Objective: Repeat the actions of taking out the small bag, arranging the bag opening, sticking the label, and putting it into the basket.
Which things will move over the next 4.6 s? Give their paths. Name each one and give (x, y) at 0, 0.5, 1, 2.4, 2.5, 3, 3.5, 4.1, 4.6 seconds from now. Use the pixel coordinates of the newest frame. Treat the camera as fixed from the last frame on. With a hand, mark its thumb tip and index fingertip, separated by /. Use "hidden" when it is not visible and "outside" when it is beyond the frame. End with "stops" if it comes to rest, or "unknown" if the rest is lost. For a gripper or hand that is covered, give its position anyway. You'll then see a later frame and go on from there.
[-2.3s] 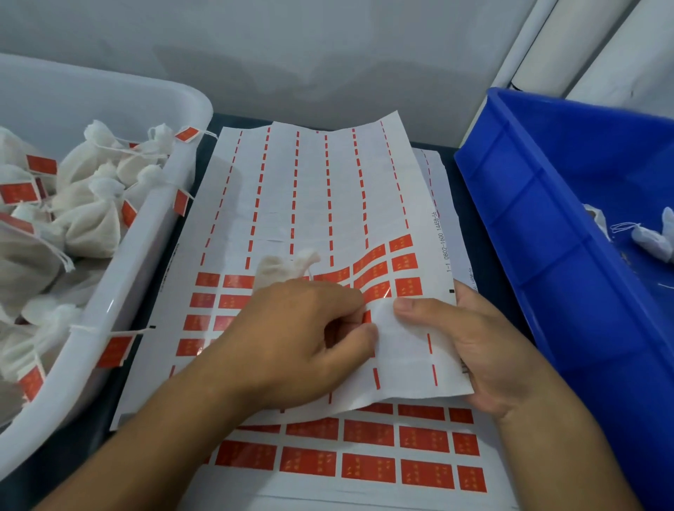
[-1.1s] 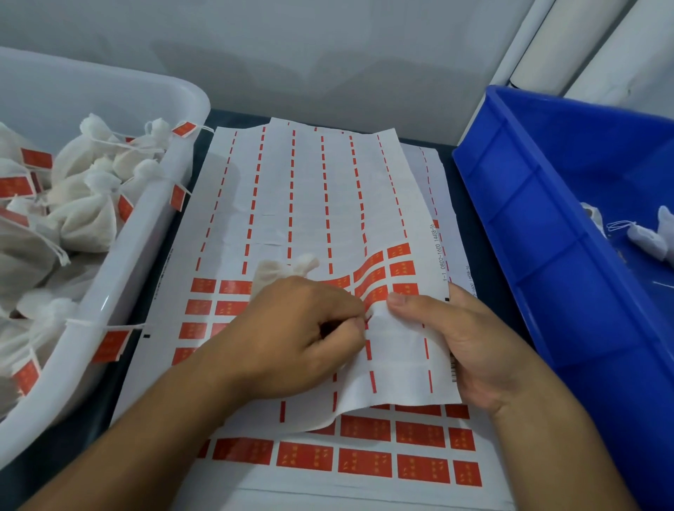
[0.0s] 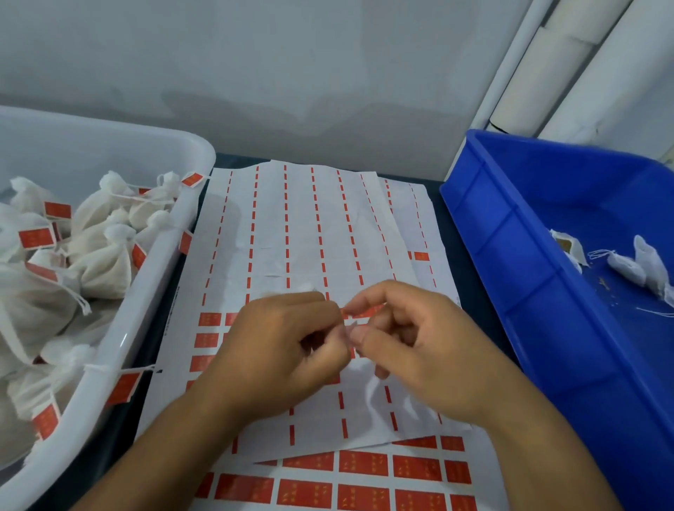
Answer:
small white drawstring bag: (279, 308) (279, 308) (320, 315) (335, 366) (339, 370) (340, 367) (340, 370) (343, 376) (352, 335)
red sticker label: (347, 325) (360, 299) (385, 271) (364, 304) (356, 306) (346, 304) (342, 308) (351, 309) (377, 285)
left hand: (345, 328)/(333, 359) (333, 295)/(317, 248) (331, 296)/(322, 265) (357, 318)/(367, 291) (366, 328)/(371, 290) (356, 310)/(367, 288) (358, 316)/(351, 251) (364, 320)/(365, 268) (380, 336)/(375, 289)
right hand: (355, 327)/(350, 311) (372, 302)/(380, 302) (398, 278)/(404, 277) (378, 303)/(378, 301) (367, 306)/(372, 302) (358, 307)/(374, 301) (357, 308)/(356, 288) (367, 302)/(366, 300) (393, 278)/(392, 280)

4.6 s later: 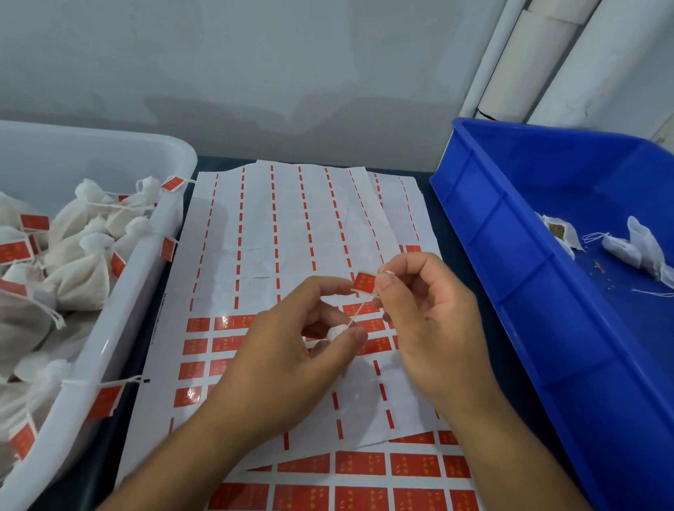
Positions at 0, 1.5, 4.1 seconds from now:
small white drawstring bag: (338, 335) (301, 330) hidden
red sticker label: (364, 282) (345, 287) hidden
left hand: (369, 335)/(361, 286) (346, 295)/(350, 295) unknown
right hand: (380, 274)/(379, 276) (361, 287)/(372, 273) unknown

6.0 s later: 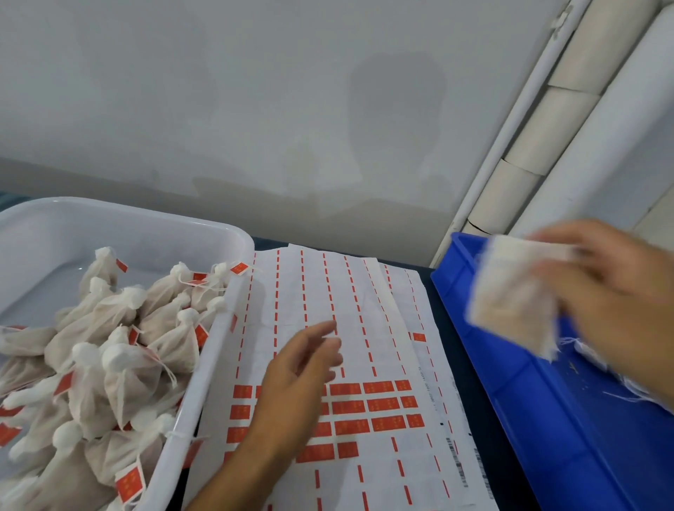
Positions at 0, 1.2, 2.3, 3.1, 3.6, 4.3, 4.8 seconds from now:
small white drawstring bag: hidden (354, 393) (371, 405) (372, 374) (322, 362) (352, 392) (359, 406)

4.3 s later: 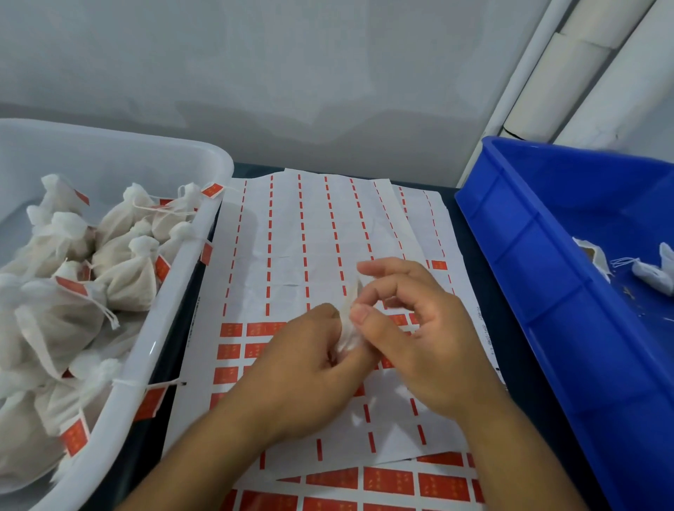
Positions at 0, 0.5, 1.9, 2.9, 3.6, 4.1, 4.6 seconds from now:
small white drawstring bag: (349, 327) (357, 343) (354, 328) (365, 304) (371, 333) (371, 327) (369, 327)
left hand: (384, 328)/(366, 355) (343, 315)/(366, 350) (351, 345)/(343, 359) (374, 304)/(369, 307) (363, 305)/(369, 316) (371, 307)/(355, 302) (358, 308)/(351, 292)
right hand: (356, 311)/(352, 308) (353, 310)/(346, 302) (357, 321)/(347, 307) (369, 289)/(360, 288) (374, 297)/(341, 298) (368, 291)/(340, 293) (367, 290)/(344, 295)

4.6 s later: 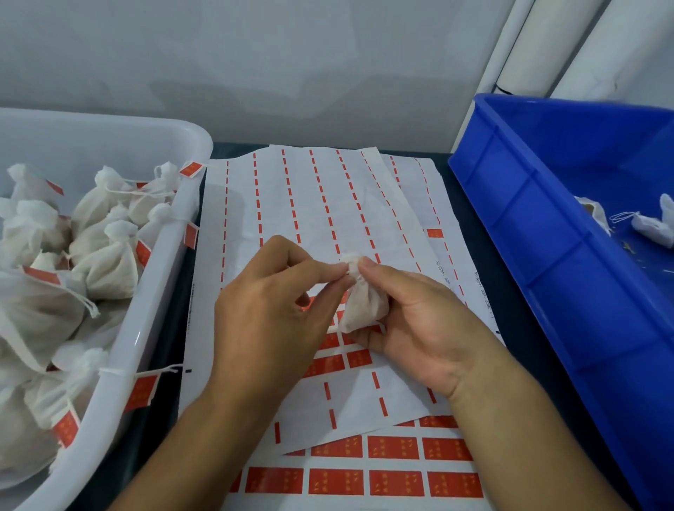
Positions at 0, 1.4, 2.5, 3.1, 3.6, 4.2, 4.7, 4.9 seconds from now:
white sheet of red labels: (307, 263) (307, 263) (307, 263) (329, 276) (334, 269) (346, 257) (359, 252) (362, 251)
small white drawstring bag: (363, 298) (362, 290) (291, 294) (328, 271) stops
left hand: (351, 279)/(343, 264) (297, 263)/(299, 274) (263, 216)/(281, 215) (293, 256)/(269, 199) (276, 260)/(265, 205) (274, 299)/(240, 245) (279, 316)/(247, 260) (280, 316)/(259, 268)
right hand: (359, 260)/(337, 268) (349, 282)/(346, 255) (437, 269)/(442, 268) (446, 274)/(456, 251) (394, 308)/(411, 263) (404, 299)/(427, 262) (314, 311)/(326, 280) (277, 338)/(288, 306)

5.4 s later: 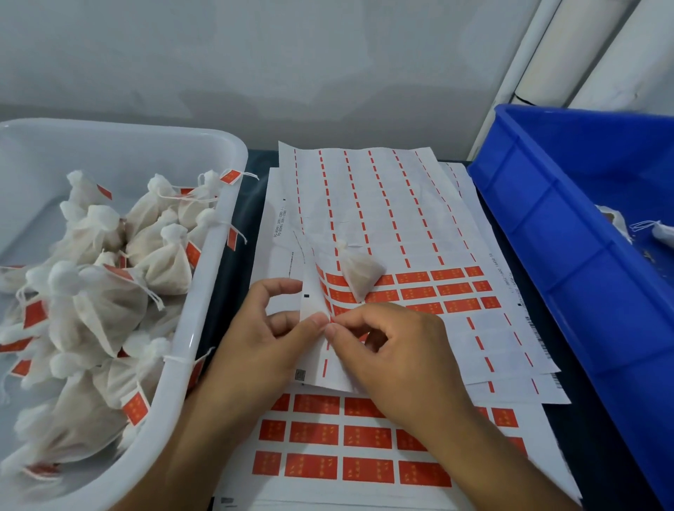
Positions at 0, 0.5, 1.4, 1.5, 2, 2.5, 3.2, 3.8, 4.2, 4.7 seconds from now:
white sheet of red labels: (398, 258) (402, 261) (380, 262) stops
small white drawstring bag: (360, 271) (360, 271) (360, 271) (360, 271) (372, 287) (375, 298) (376, 356) (380, 357) (378, 358) hidden
red sticker label: (332, 316) (341, 314) (428, 243) (433, 244) (456, 243) (429, 254) (398, 291) (396, 285) (392, 284) (413, 268)
left hand: (324, 315)/(306, 281) (327, 314)/(306, 280) (351, 314)/(331, 239) (366, 272)/(335, 220) (363, 252)/(365, 243) (354, 264)/(378, 247) (382, 313)/(414, 272) (384, 290)/(384, 219) (384, 288)/(397, 240) (402, 299)/(395, 244)
right hand: (323, 327)/(324, 320) (331, 315)/(337, 322) (439, 249)/(423, 259) (444, 248)/(428, 261) (441, 250)/(436, 257) (419, 261)/(417, 258) (387, 291)/(422, 293) (391, 289)/(390, 267) (390, 286)/(390, 284) (409, 268)/(413, 262)

